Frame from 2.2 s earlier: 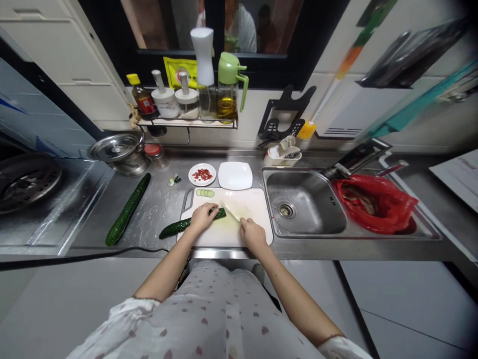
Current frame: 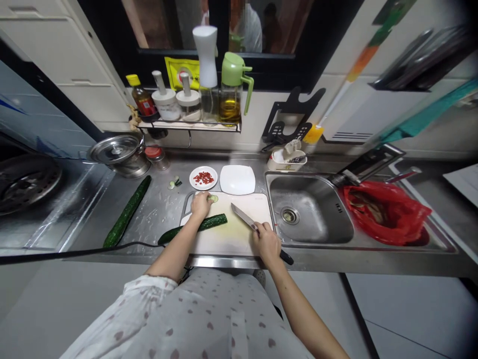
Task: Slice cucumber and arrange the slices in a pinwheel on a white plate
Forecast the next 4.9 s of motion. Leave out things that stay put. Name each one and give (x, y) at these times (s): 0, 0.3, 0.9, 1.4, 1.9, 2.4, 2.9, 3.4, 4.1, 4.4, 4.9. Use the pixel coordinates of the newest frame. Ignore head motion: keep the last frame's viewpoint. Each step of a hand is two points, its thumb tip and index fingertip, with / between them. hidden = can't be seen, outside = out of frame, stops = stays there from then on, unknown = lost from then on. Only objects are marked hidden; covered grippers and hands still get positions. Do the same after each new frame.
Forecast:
kitchen knife with black handle: (248, 220) (248, 219) (248, 216) (245, 216) (235, 219) (232, 221) (231, 222) (232, 228) (229, 220) (232, 229) (228, 221)
left hand: (212, 199)/(211, 197) (213, 200)/(212, 197) (211, 202)/(211, 200) (220, 213)/(220, 212) (223, 218)/(224, 217) (223, 221)/(225, 218) stops
right hand: (256, 232)/(254, 223) (256, 230)/(254, 222) (252, 225)/(251, 227) (247, 225)/(246, 229) (239, 228)/(238, 226) (237, 231)/(235, 228) (237, 235)/(235, 229) (240, 241)/(236, 236) (236, 233)/(231, 226) (239, 241)/(235, 237) (236, 234)/(231, 227)

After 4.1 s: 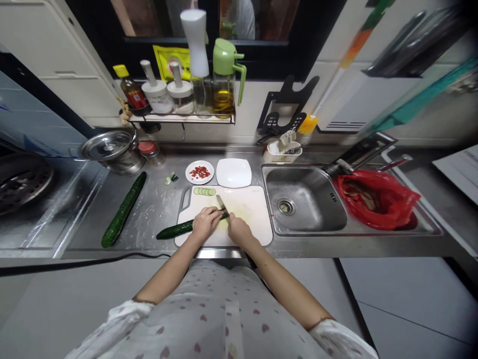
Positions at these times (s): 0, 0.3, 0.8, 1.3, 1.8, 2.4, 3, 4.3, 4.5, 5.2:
right hand: (234, 225)/(229, 219) (237, 232)/(233, 228) (233, 226)/(228, 220) (235, 230)/(231, 225) (231, 226)/(228, 221) (233, 229)/(228, 223) (234, 230)/(229, 225) (232, 226)/(228, 221) (234, 229)/(230, 225) (239, 229)/(236, 227)

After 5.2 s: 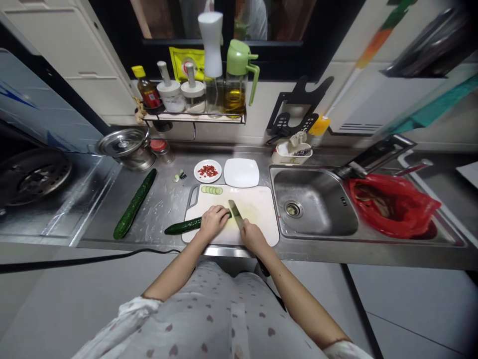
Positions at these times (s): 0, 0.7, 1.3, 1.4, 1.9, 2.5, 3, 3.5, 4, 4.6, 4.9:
kitchen knife with black handle: (238, 217) (239, 216) (243, 221) (243, 221) (251, 219) (251, 218) (251, 218) (250, 218) (248, 218) (243, 216) (244, 217)
thin round cucumber slice: hidden (234, 210) (233, 209) (233, 208) (222, 197) (223, 191) stops
left hand: (228, 215)/(230, 211) (219, 204)/(219, 204) (232, 211)/(231, 206) (232, 211)/(232, 206) (219, 197)/(219, 195) (219, 190)/(220, 188) (222, 193)/(222, 191) (224, 202)/(224, 200) (225, 211)/(225, 210) stops
right hand: (245, 229)/(243, 226) (249, 224)/(244, 220) (249, 224)/(247, 217) (250, 224)/(248, 217) (261, 230)/(259, 221) (261, 230)/(260, 221) (260, 229)/(259, 220) (257, 227)/(256, 222) (255, 226)/(254, 226) (248, 226)/(247, 230) (248, 227)/(248, 230)

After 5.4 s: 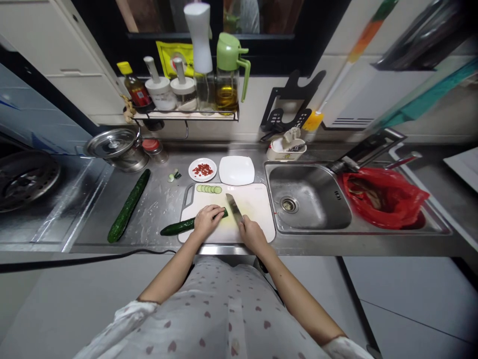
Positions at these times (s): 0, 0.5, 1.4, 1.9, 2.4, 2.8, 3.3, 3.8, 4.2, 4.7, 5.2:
kitchen knife with black handle: (237, 212) (232, 213) (231, 215) (231, 216) (231, 217) (228, 211) (229, 215) (228, 213) (229, 215) (227, 211) (226, 209)
right hand: (242, 223)/(241, 222) (239, 224)/(237, 222) (239, 227)/(236, 223) (238, 227)/(235, 224) (238, 229)/(234, 225) (233, 223)/(230, 218) (236, 228)/(232, 223) (234, 224)/(230, 219) (235, 227)/(231, 222) (232, 223)/(229, 219) (232, 222)/(229, 218)

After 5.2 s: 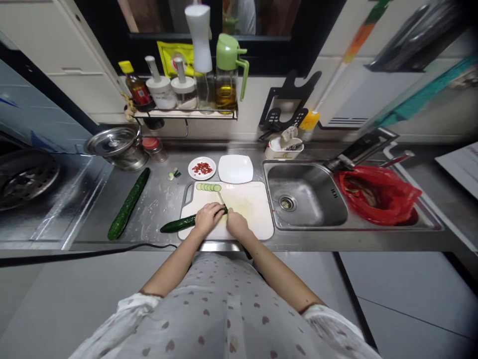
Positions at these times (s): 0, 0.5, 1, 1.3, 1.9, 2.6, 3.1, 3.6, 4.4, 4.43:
kitchen knife with black handle: (226, 206) (227, 209) (225, 207) (228, 212) (231, 217) (239, 215) (242, 217) (242, 220) (245, 215) (245, 215)
thin round cucumber slice: hidden hidden hidden hidden hidden (234, 210) (232, 208) (229, 209) (221, 187) (221, 188)
left hand: (223, 211)/(225, 207) (223, 211)/(225, 207) (223, 211)/(224, 207) (223, 211)/(225, 207) (223, 211)/(225, 208) (219, 205)/(220, 201) (233, 211)/(232, 204) (233, 211)/(232, 209) (221, 187)/(220, 188) (221, 187)/(220, 187)
right hand: (231, 219)/(228, 215) (231, 222)/(229, 217) (230, 218)/(228, 213) (234, 225)/(231, 219) (239, 230)/(235, 226) (249, 225)/(245, 222) (251, 221)/(245, 213) (251, 224)/(245, 215) (258, 224)/(254, 214) (258, 224)/(254, 214)

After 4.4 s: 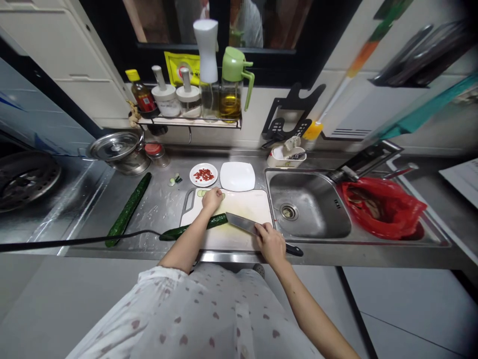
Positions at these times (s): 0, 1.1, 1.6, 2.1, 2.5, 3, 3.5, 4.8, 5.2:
kitchen knife with black handle: (246, 225) (253, 218) (241, 216) (233, 219) (231, 218) (230, 219) (233, 226) (227, 218) (229, 221)
left hand: (222, 195)/(221, 195) (220, 197)/(219, 192) (222, 212)/(222, 210) (223, 219)/(225, 217) stops
right hand: (259, 235)/(255, 225) (257, 229)/(256, 226) (244, 227)/(243, 229) (237, 228)/(236, 225) (235, 229)/(234, 226) (236, 232)/(233, 226) (240, 240)/(236, 234) (233, 233)/(230, 226) (234, 235)/(230, 228)

